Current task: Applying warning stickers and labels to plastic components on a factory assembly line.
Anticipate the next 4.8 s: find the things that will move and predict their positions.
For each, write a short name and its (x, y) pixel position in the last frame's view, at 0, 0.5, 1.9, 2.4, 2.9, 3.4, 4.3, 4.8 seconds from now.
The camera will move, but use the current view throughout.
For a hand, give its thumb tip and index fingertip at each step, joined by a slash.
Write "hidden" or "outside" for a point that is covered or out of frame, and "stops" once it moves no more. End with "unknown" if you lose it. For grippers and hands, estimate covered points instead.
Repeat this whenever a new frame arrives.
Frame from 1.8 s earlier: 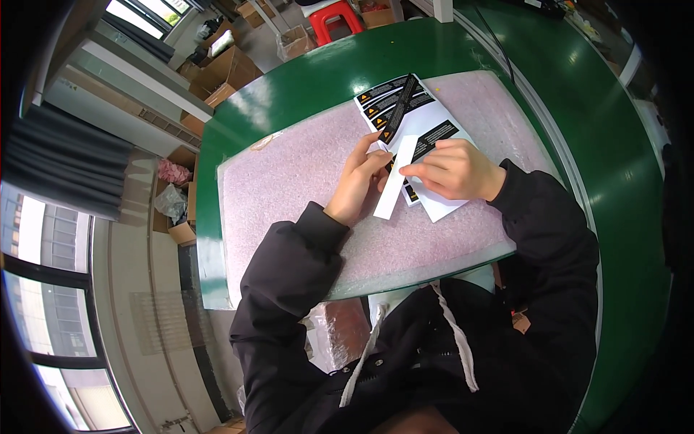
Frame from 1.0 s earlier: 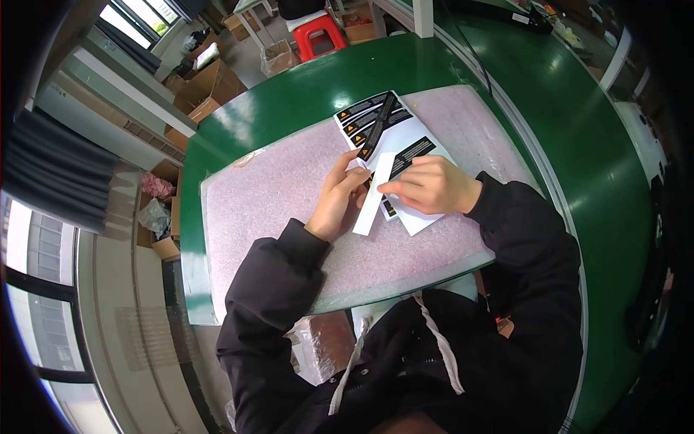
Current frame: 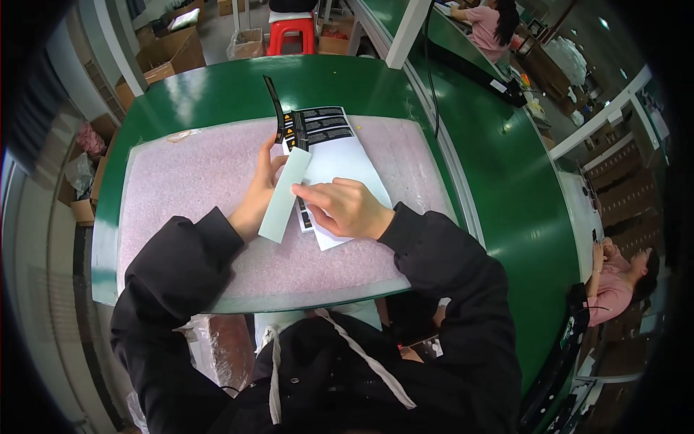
black warning sticker: (285, 195) (281, 193) hidden hidden (277, 157) (281, 144) (277, 158) (279, 156)
black warning sticker: (275, 109) (277, 109) hidden hidden (283, 84) (296, 88) (282, 90) (274, 91)
black warning sticker: (296, 132) (299, 136) hidden hidden (290, 89) (301, 99) (313, 110) (297, 92)
left hand: (304, 186)/(282, 136) (299, 189)/(277, 141) (211, 167)/(159, 138) (200, 171)/(160, 133) (266, 155)/(259, 110) (266, 159)/(259, 111) (267, 162)/(276, 118) (259, 152)/(262, 106)
right hand: (313, 204)/(296, 188) (311, 210)/(294, 184) (359, 132)/(362, 102) (343, 135)/(343, 102) (312, 181)/(297, 149) (310, 172)/(299, 138) (312, 171)/(289, 152) (314, 172)/(291, 150)

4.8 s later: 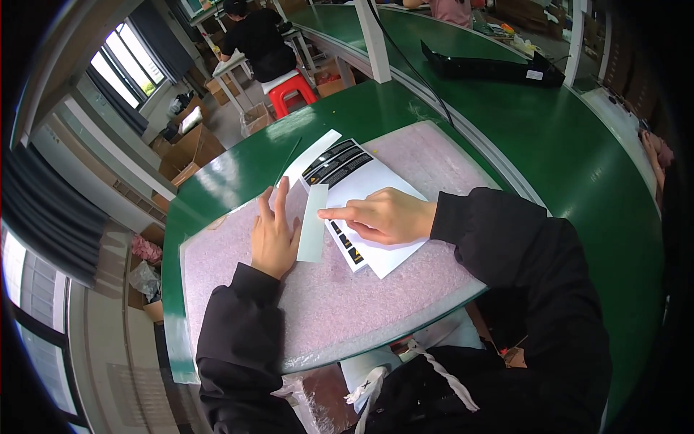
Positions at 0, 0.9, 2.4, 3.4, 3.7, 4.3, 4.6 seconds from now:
black warning sticker: (313, 222) (315, 217) (316, 219) (563, 85) (578, 108) hidden hidden
black warning sticker: (288, 161) (276, 156) (280, 157) (275, 159) (280, 170) (229, 157) (175, 273)
black warning sticker: (310, 153) (310, 153) (311, 157) (308, 160) (316, 163) (252, 147) (125, 332)
long black plastic panel: (493, 68) (493, 68) (493, 68) (517, 103) (527, 111) (598, 67) (581, 3)
left hand: (298, 222)/(282, 179) (296, 224)/(284, 180) (295, 224)/(284, 180) (294, 228)/(280, 184) (300, 229)/(287, 185) (279, 220)/(237, 186) (217, 337)/(164, 328)
right hand: (355, 225)/(321, 213) (353, 225)/(326, 208) (356, 217)/(326, 204) (540, 90)/(565, 90) (549, 104)/(575, 115) unknown

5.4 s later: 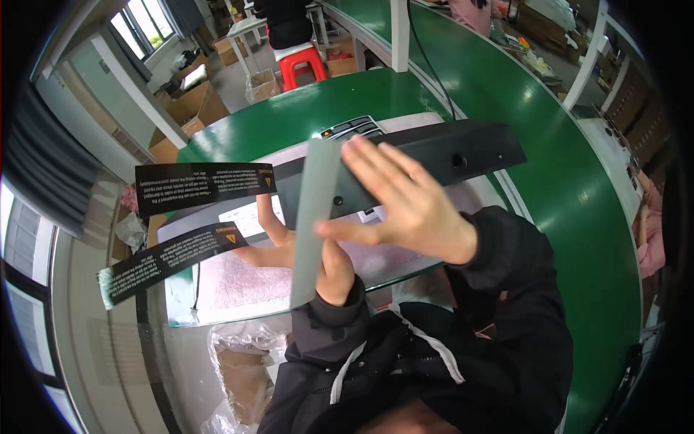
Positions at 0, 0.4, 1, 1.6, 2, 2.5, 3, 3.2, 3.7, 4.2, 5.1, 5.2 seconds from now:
black warning sticker: (314, 222) (432, 154) (489, 172) (423, 198) (421, 200) (419, 200) (427, 197) (424, 194) (427, 195) (428, 197) (434, 193) (435, 193)
black warning sticker: (206, 184) (200, 178) (259, 161) (255, 179) (259, 174) (271, 171) (281, 171) (271, 169) (277, 170) (276, 172) (269, 175) (265, 172)
black warning sticker: (171, 258) (161, 248) (202, 201) (203, 220) (203, 208) (210, 220) (219, 221) (207, 226) (218, 225) (217, 228) (198, 222) (204, 213)
long black plastic panel: (352, 179) (360, 176) (366, 193) (340, 198) (341, 195) (349, 198) (356, 195) (352, 194) (360, 191) stops
left hand: (312, 215)/(220, 240) (298, 203)/(212, 225) (365, 220)/(257, 211) (367, 233)/(247, 223) (375, 220)/(258, 217) (387, 214)/(260, 224) (380, 212)/(266, 220) (371, 213)/(252, 225) (371, 211)/(265, 217) (371, 215)/(262, 222) (370, 211)/(256, 230) (373, 208)/(259, 230)
right hand: (361, 201)/(312, 211) (467, 170)/(447, 148) (501, 159)/(477, 141) (424, 186)/(440, 177) (425, 189)/(439, 180) (457, 192)/(444, 169) (453, 185)/(453, 129) (449, 185)/(450, 124) (452, 181)/(454, 116) (451, 184)/(454, 118) (489, 199)/(481, 160) (512, 191)/(510, 154)

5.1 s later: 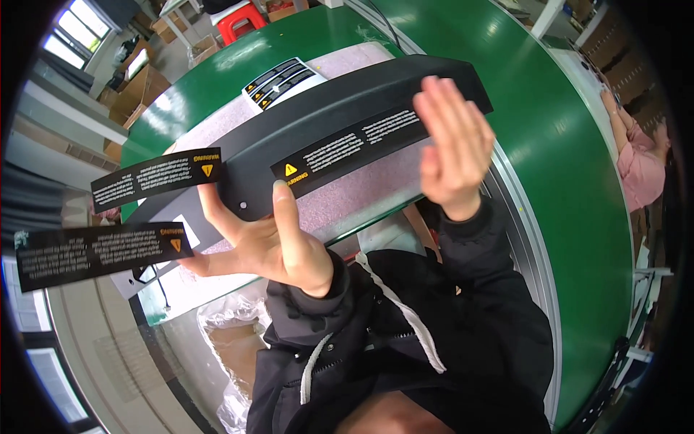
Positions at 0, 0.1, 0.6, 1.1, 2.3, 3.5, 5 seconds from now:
black warning sticker: (352, 146) (353, 146) (355, 142) (455, 234) hidden hidden hidden
black warning sticker: (155, 176) (150, 175) (164, 218) (141, 226) (342, 110) hidden (316, 91)
black warning sticker: (103, 253) (105, 242) (130, 257) (127, 302) (294, 51) (354, 39) (371, 94)
long black plastic panel: (266, 157) (266, 155) (264, 160) (322, 152) hidden hidden hidden
left hand: (279, 182)/(161, 236) (282, 178)/(164, 236) (291, 167)/(187, 225) (363, 204)/(165, 315) (362, 157)/(308, 93) (341, 106)/(340, 66) (321, 150)/(329, 106)
right hand: (435, 143)/(422, 94) (468, 130)/(462, 85) (478, 104)/(468, 62) (512, 146)/(468, 133) (479, 137)/(496, 143) (356, 47)/(354, 35) (349, 85)/(344, 80)

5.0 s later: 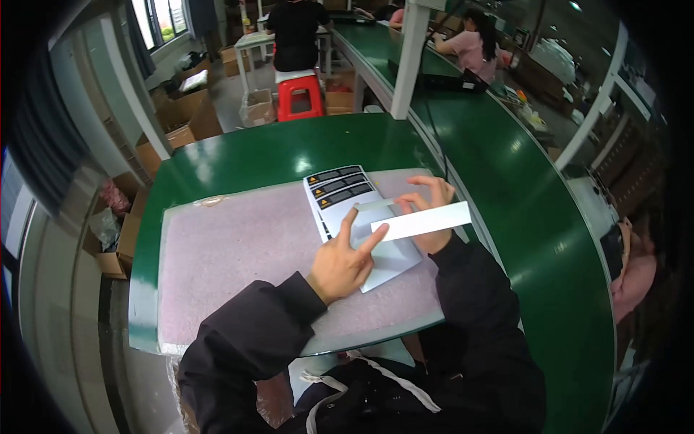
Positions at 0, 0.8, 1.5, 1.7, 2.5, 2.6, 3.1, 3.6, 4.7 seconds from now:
black warning sticker: (376, 204) (373, 173) (378, 158) (374, 164) (388, 155) (388, 157) (357, 131) (333, 145) (337, 146)
black warning sticker: (422, 221) (397, 195) (362, 174) (359, 177) (331, 153) (333, 153) (406, 194) (393, 184) (413, 217)
left hand: (364, 258)/(385, 224) (367, 246)/(371, 205) (353, 232)/(335, 189) (352, 233)/(327, 189) (346, 230)/(318, 186) (348, 231)/(319, 187) (380, 276)/(371, 208) (374, 272)/(361, 202) (375, 274)/(381, 218)
right hand: (404, 206)/(402, 201) (386, 220)/(384, 186) (386, 214)/(392, 173) (386, 218)/(390, 178) (385, 216)/(396, 174) (385, 217)/(396, 175) (360, 175)/(363, 141) (339, 176)/(338, 151) (340, 181)/(341, 153)

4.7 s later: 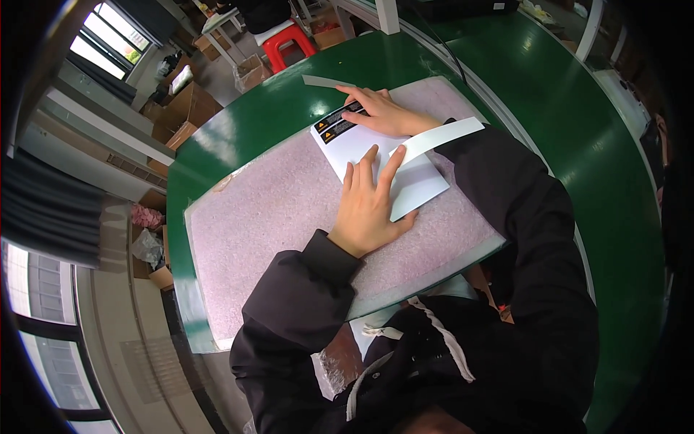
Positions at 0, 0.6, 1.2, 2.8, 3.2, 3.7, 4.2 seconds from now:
black warning sticker: (329, 82) (321, 86) (316, 89) (324, 97) (314, 88) (319, 75) (473, 10)
right hand: (346, 118)/(337, 89) (346, 126)/(331, 92) (345, 122)/(326, 90) (348, 118)/(328, 97) (344, 121)/(325, 93) (345, 117)/(329, 82) (467, 35)/(482, 14)

